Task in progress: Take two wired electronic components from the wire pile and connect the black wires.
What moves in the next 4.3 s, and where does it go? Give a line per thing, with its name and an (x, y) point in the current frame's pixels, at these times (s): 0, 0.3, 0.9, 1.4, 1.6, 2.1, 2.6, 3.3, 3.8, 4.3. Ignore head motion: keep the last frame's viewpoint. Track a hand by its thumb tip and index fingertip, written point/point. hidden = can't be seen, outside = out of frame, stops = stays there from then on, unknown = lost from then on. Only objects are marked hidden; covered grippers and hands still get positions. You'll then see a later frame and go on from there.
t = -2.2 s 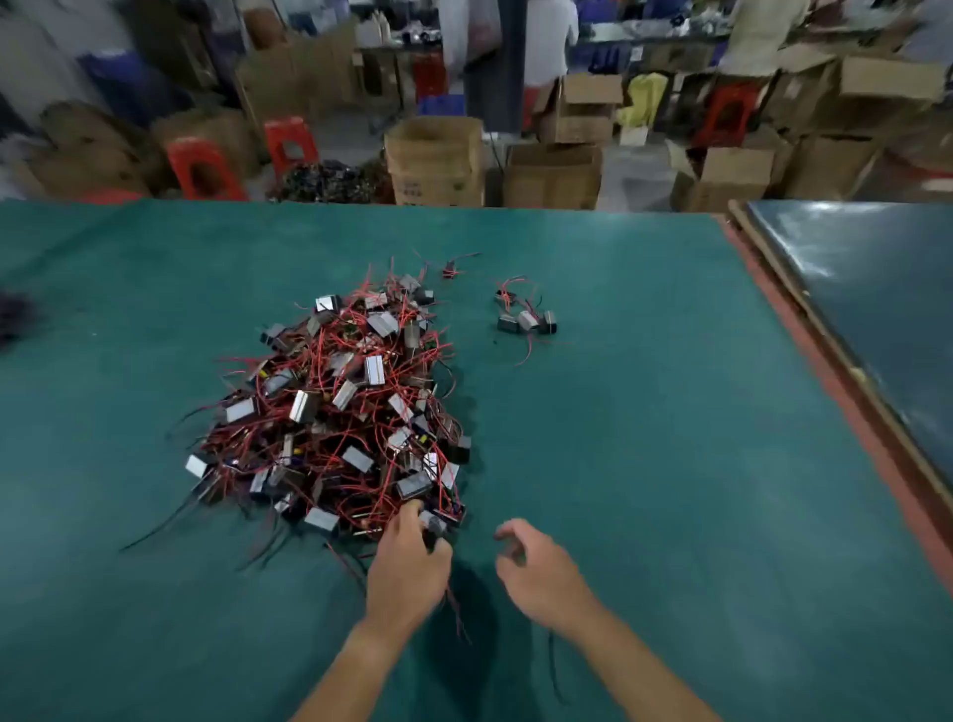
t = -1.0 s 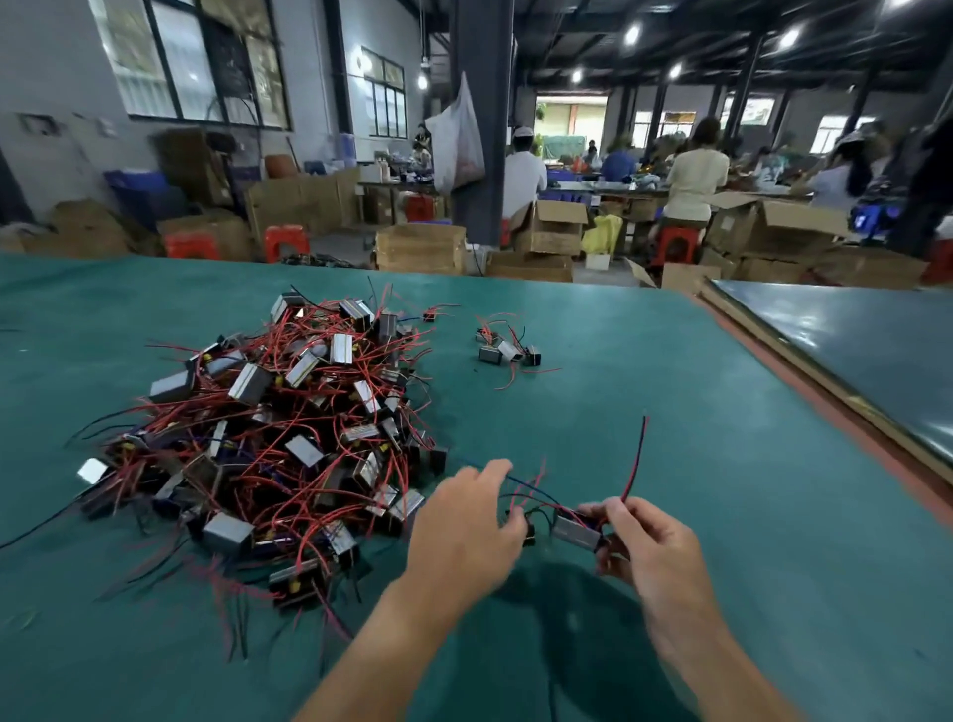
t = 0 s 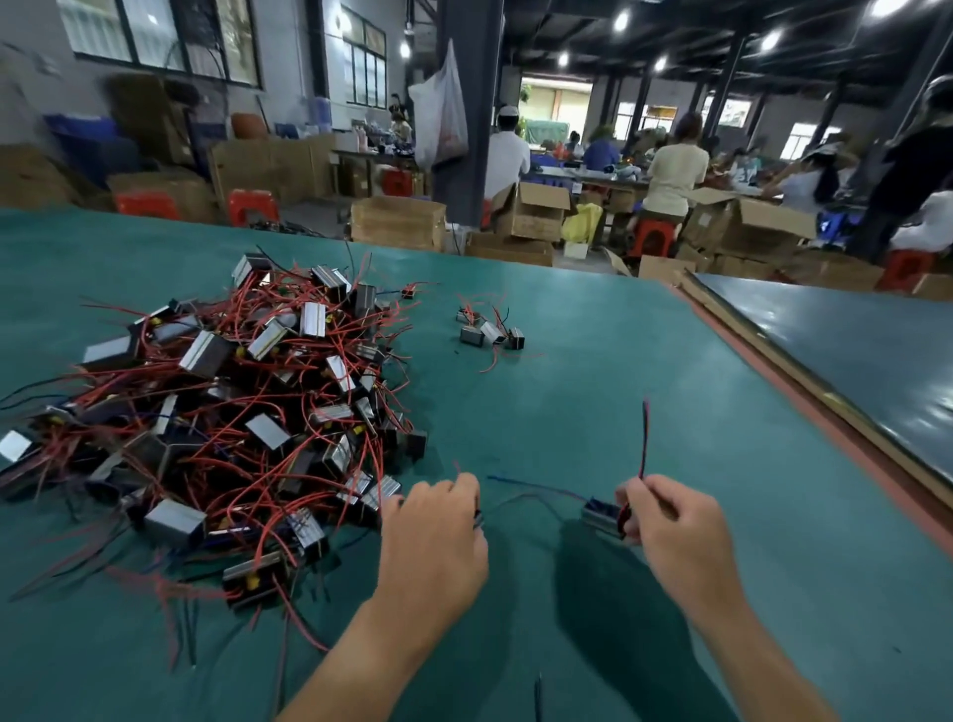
grey metal-cased wired module: (602, 517) (645, 494) (578, 550) (585, 610) (586, 609) (580, 627) (577, 624) (573, 623) (569, 646) (571, 636)
black wired module with yellow part: (478, 518) (481, 535) (485, 551) (489, 566) (483, 569) (483, 574) (484, 570) (483, 572) (482, 573) (475, 574)
left hand: (476, 512)/(473, 508) (495, 521)/(479, 498) (508, 515)/(520, 513) (473, 502)/(521, 472) (498, 494)/(521, 484) (536, 508)/(531, 493) (524, 494)/(531, 490) (534, 538)/(565, 502) (496, 500)/(521, 489) (518, 498)/(517, 481)
right hand: (630, 481)/(623, 502) (658, 468)/(651, 481) (591, 490)/(574, 489) (561, 503)/(562, 516) (552, 509)/(556, 526) (534, 521)/(533, 537) (551, 521)/(557, 493) (541, 509)/(553, 502) (514, 574)/(533, 536) (529, 551)/(536, 558)

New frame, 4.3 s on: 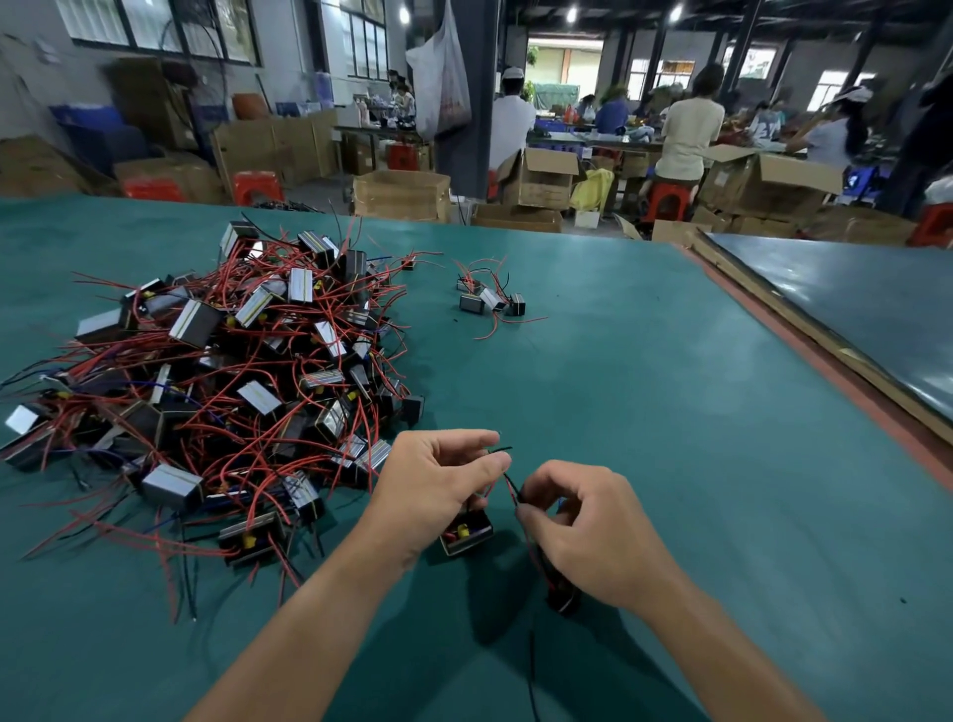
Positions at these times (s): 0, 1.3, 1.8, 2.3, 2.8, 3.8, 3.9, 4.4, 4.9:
black wired module with yellow part: (465, 533) (474, 545) (459, 569) (462, 567) (465, 564) (463, 571) (475, 573) (467, 561) hidden
left hand: (507, 458)/(506, 441) (534, 476)/(537, 472) (537, 513)/(527, 502) (547, 511)/(533, 493) (533, 492)/(535, 503) (538, 500)/(538, 510) (540, 506)/(544, 513) (531, 485)/(531, 493) (542, 513)/(555, 513)
right hand: (518, 510)/(524, 517) (541, 470)/(536, 476) (533, 499)/(531, 498) (544, 490)/(560, 516) (541, 503)/(532, 496) (541, 500)/(549, 519) (545, 503)/(561, 525) (536, 493)/(538, 493) (544, 514)/(562, 526)

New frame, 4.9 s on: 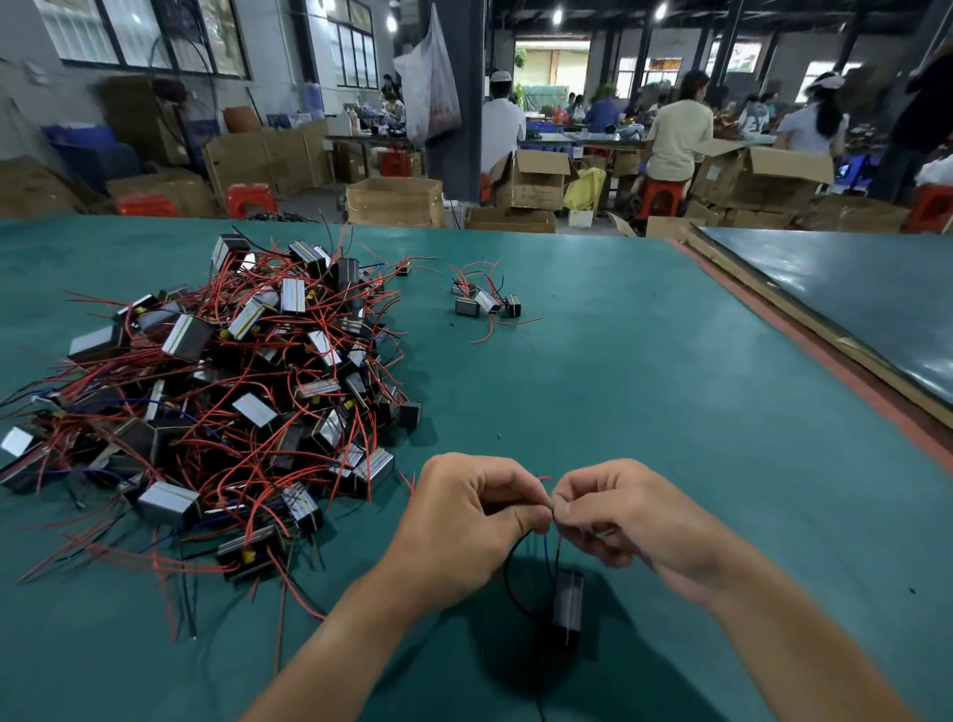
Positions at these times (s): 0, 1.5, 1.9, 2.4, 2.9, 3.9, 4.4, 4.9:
grey metal-cased wired module: (566, 603) (547, 594) (541, 589) (539, 590) (541, 593) (558, 606) (569, 611) (574, 615)
black wired module with yellow part: hidden (471, 566) (467, 564) (462, 558) (462, 558) (487, 585) (493, 584) (496, 589)
left hand: (544, 516)/(557, 516) (507, 467)/(513, 482) (507, 451)/(509, 478) (447, 432)/(441, 476) (471, 475)/(466, 483) (533, 521)/(542, 497) (521, 498)/(509, 459) (497, 499)/(522, 468)
right hand: (546, 518)/(565, 530) (552, 492)/(555, 512) (530, 504)/(523, 518) (530, 519)/(511, 500) (529, 520)/(512, 515) (521, 501)/(518, 499) (532, 497)/(538, 512) (532, 483)/(527, 482)

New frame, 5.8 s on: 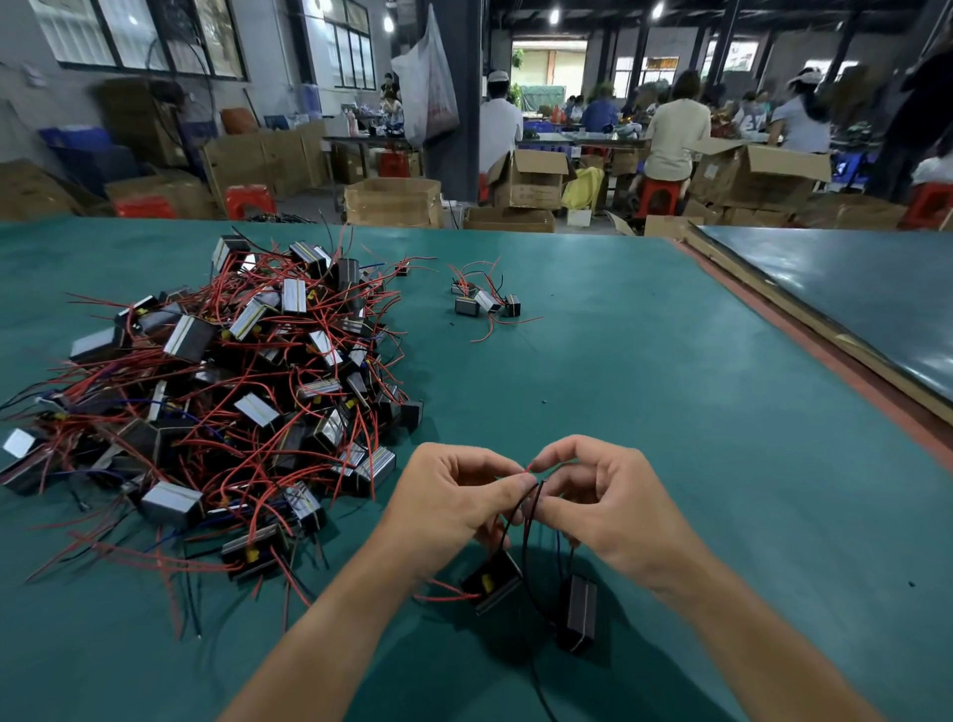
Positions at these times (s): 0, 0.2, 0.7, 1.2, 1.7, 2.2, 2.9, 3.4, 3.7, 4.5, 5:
grey metal-cased wired module: (578, 612) (577, 614) (577, 614) (579, 613) (575, 614) (575, 614) (560, 626) stops
left hand: (528, 481)/(532, 489) (527, 482)/(530, 491) (528, 481)/(530, 496) (532, 484)/(536, 503) (530, 499)/(541, 511) (543, 518)/(549, 531) (541, 509)/(543, 524) (531, 492)/(535, 509) (534, 493)/(536, 512) (539, 496)/(543, 514) (539, 500)/(537, 516)
right hand: (517, 500)/(532, 476) (519, 501)/(529, 475) (538, 492)/(530, 471) (543, 479)/(537, 483) (534, 500)/(538, 502) (542, 516)/(533, 505) (538, 509)/(557, 523) (542, 492)/(545, 491) (536, 498)/(539, 502) (544, 496)/(556, 510) (543, 499)/(551, 523)

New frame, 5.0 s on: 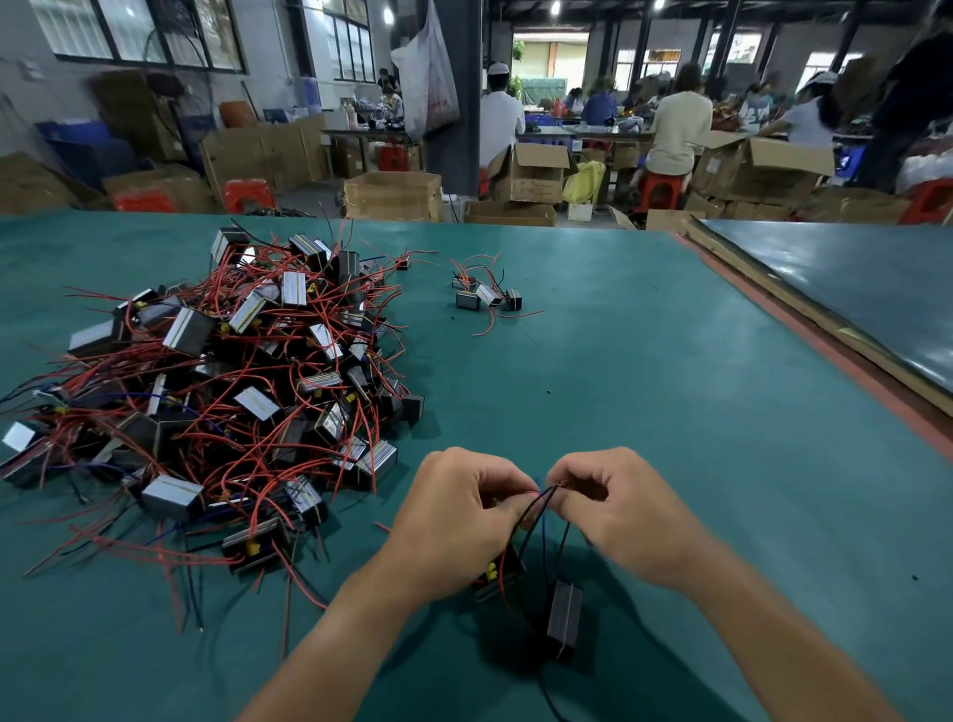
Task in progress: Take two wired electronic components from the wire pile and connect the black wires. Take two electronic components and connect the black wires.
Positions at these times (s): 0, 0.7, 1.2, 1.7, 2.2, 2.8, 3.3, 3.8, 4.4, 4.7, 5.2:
grey metal-cased wired module: (563, 616) (562, 610) (544, 599) (629, 512) (705, 434) stops
black wired module with yellow part: (496, 575) (486, 559) (492, 565) (696, 399) stops
grey metal-cased wired module: hidden hidden hidden hidden hidden (526, 490) (573, 511) (563, 521) (594, 539) (627, 588) (627, 588)
black wired module with yellow part: hidden hidden hidden hidden hidden (393, 407) (393, 424) (432, 448) (489, 483) (474, 484) (454, 490)
left hand: (541, 493)/(539, 509) (504, 458)/(507, 469) (448, 408)/(449, 427) (383, 449)/(363, 450) (371, 458)/(376, 436) (511, 498)/(507, 449) (440, 440)/(409, 418) (410, 410)/(410, 409) (471, 425)/(483, 465) (468, 446)/(470, 455) (433, 425)/(446, 461)
right hand: (544, 492)/(552, 516) (524, 530)/(523, 528) (489, 533)/(533, 541) (623, 423)/(630, 401) (561, 482)/(566, 500) (534, 460)/(521, 483) (561, 457)/(581, 488) (552, 470)/(569, 502) (580, 434)/(582, 472) (541, 516)/(560, 508) (568, 535)/(577, 532)

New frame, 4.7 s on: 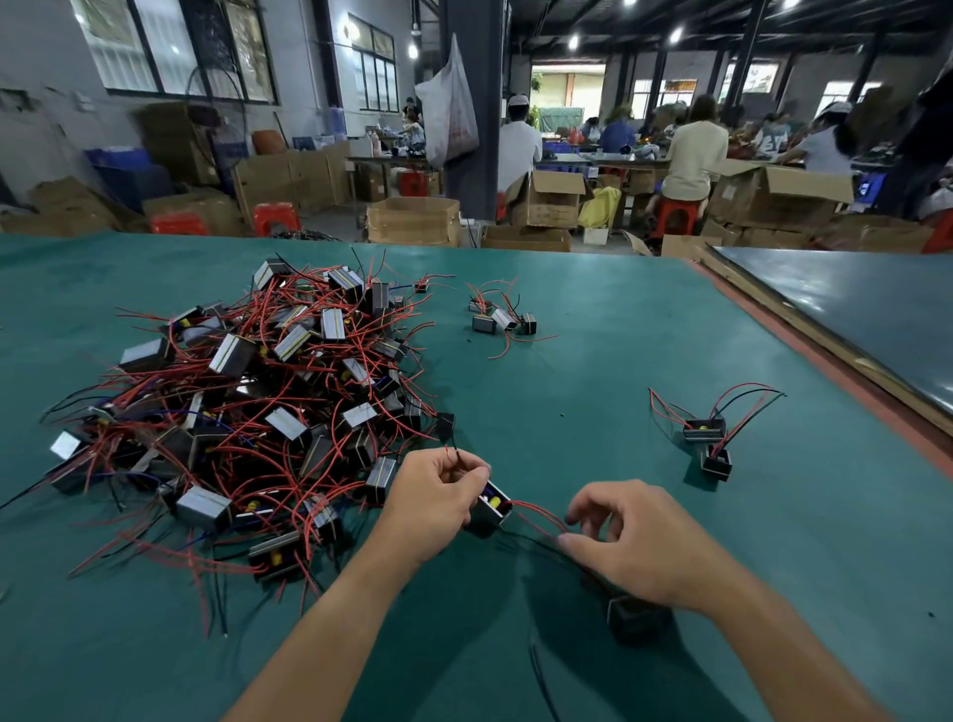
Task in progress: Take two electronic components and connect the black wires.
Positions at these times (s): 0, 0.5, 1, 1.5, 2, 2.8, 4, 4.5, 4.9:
grey metal-cased wired module: (637, 615) (637, 615) (603, 563) (629, 601) (617, 600) (619, 599) (619, 581) stops
black wired module with yellow part: (488, 506) (470, 512) (478, 524) (501, 564) (501, 565) (498, 565) (514, 567) (528, 564) (527, 577)
left hand: (483, 469)/(485, 478) (450, 447)/(462, 482) (474, 459)/(467, 440) (498, 480)/(507, 473) (514, 510)/(501, 489) (515, 495)/(502, 496) (507, 481)/(517, 488) (529, 485)/(537, 508) (517, 486)/(516, 480)
right hand: (553, 540)/(572, 533) (580, 559)/(588, 557) (595, 473)/(592, 495) (584, 482)/(580, 502) (586, 492)/(582, 496) (586, 481)/(587, 448) (589, 483)/(585, 488) (588, 486)/(587, 496) (582, 482)/(586, 498)

